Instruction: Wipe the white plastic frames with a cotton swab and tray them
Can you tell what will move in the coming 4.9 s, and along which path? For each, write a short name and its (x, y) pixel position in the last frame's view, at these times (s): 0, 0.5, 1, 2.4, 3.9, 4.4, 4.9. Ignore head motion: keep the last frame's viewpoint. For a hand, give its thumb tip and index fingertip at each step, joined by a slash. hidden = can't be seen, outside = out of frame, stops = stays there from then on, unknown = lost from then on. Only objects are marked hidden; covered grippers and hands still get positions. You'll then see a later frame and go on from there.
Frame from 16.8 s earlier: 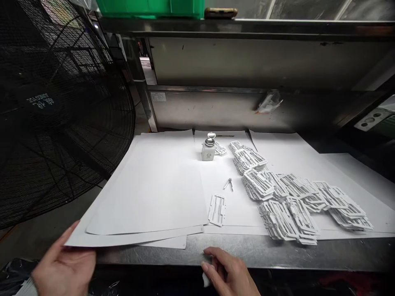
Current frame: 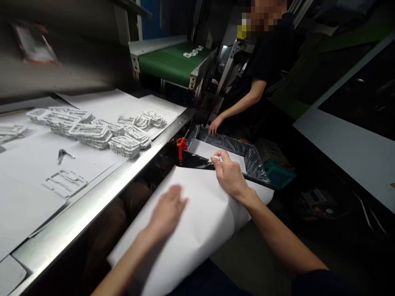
large white paper sheet: (191, 226) (190, 196) (137, 230) (202, 213) hidden hidden hidden
white cotton swab: (215, 160) (205, 136) (152, 219) hidden hidden hidden hidden
left hand: (186, 204)/(181, 192) (148, 210)/(146, 214) (103, 242)/(95, 248) (138, 258)/(137, 246) unknown
right hand: (214, 161)/(213, 161) (204, 132)/(204, 135) (156, 212)/(160, 212) unknown

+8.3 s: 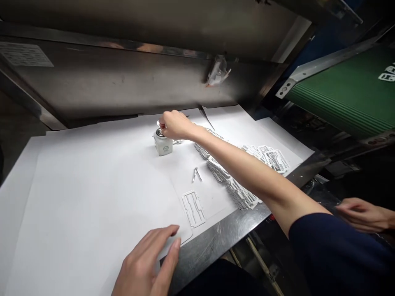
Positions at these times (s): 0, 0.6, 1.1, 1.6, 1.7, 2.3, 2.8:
white cotton swab: (160, 126) (169, 125) (217, 182) (200, 210) (202, 225) (209, 215) (204, 202)
white plastic frame: (194, 209) (193, 208) (197, 213) (189, 221) (188, 221) (191, 225) (191, 230)
left hand: (176, 235)/(178, 224) (197, 202)/(181, 195) (195, 196)/(192, 200) (191, 202)/(186, 206) (190, 200)/(185, 206) (182, 199)/(194, 206) (187, 205)/(197, 210)
right hand: (168, 130)/(163, 131) (172, 122)/(173, 125) (219, 181)/(214, 182) (204, 216)/(198, 213) (206, 228)/(199, 227) (210, 220)/(203, 218) (207, 203)/(203, 203)

